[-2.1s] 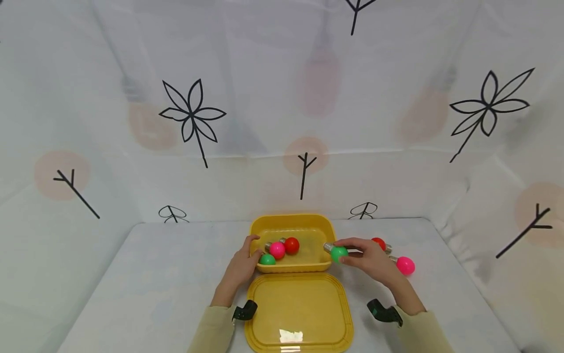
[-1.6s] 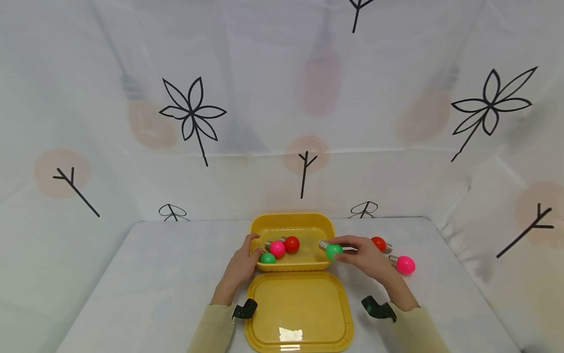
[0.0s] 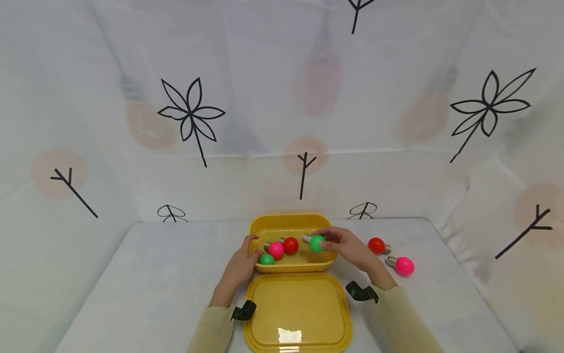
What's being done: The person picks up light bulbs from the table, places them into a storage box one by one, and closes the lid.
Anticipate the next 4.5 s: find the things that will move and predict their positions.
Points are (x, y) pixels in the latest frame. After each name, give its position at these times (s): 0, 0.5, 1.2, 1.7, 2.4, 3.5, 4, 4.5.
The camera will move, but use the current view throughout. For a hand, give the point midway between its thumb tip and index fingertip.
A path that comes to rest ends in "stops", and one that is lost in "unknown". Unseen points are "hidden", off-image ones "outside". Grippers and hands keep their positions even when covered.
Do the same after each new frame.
green light bulb: (316, 242) (313, 237) (310, 234) (306, 233) (304, 230) (300, 229) stops
right hand: (325, 241) (322, 234) (320, 230) (315, 229) (312, 228) stops

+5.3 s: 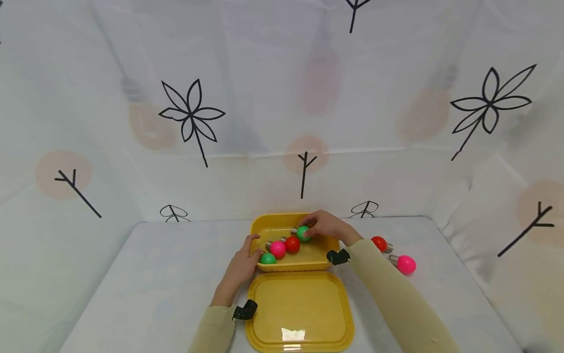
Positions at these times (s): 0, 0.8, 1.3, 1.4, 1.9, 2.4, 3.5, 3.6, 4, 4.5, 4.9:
right hand: (309, 232) (309, 231) (309, 233) (309, 233) (309, 232) (308, 227) (311, 223) (313, 223) (319, 227) (325, 229) (332, 231)

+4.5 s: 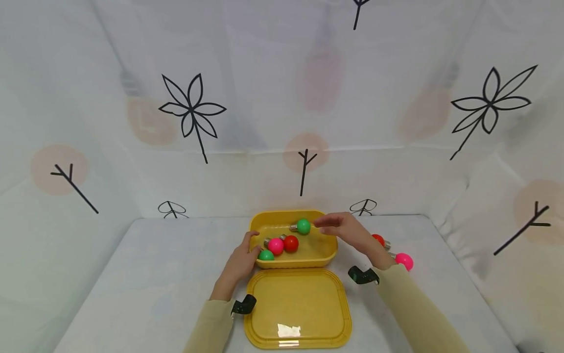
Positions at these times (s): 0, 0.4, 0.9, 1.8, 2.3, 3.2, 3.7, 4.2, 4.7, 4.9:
right hand: (325, 227) (331, 229) (340, 230) (358, 231) (372, 233) (399, 236) (407, 240) (412, 248) (415, 255) (413, 257)

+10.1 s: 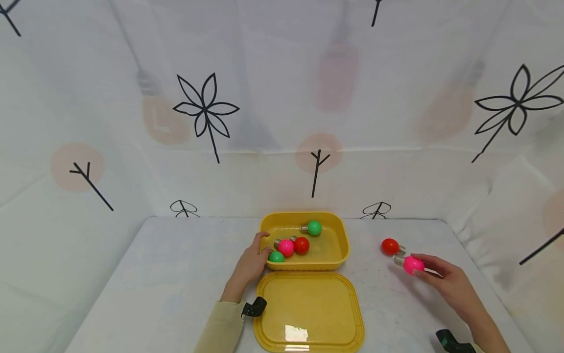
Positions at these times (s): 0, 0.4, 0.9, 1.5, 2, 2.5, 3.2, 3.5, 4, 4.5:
pink light bulb: (412, 265) (407, 263) (400, 263) (393, 262) (388, 262) (381, 262) (379, 261) (378, 260) (374, 256) (371, 252)
right hand: (420, 263) (417, 262) (410, 262) (401, 261) (397, 262) (390, 261) (389, 260) (387, 259) (383, 254) (381, 251)

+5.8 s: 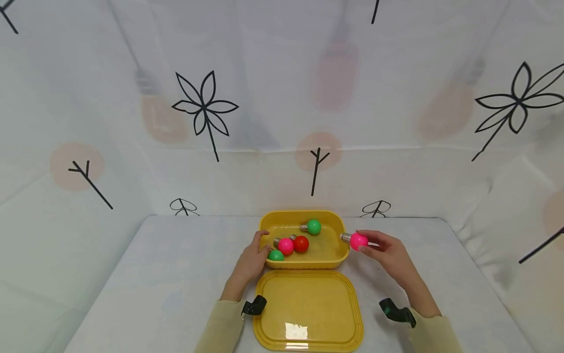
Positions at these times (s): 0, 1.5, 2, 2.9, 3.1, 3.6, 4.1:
pink light bulb: (357, 240) (333, 233) (327, 231) (318, 234) (318, 234) (318, 236) (314, 239)
right hand: (366, 241) (343, 232) (335, 229) (326, 232) (326, 232) (323, 234) (321, 237)

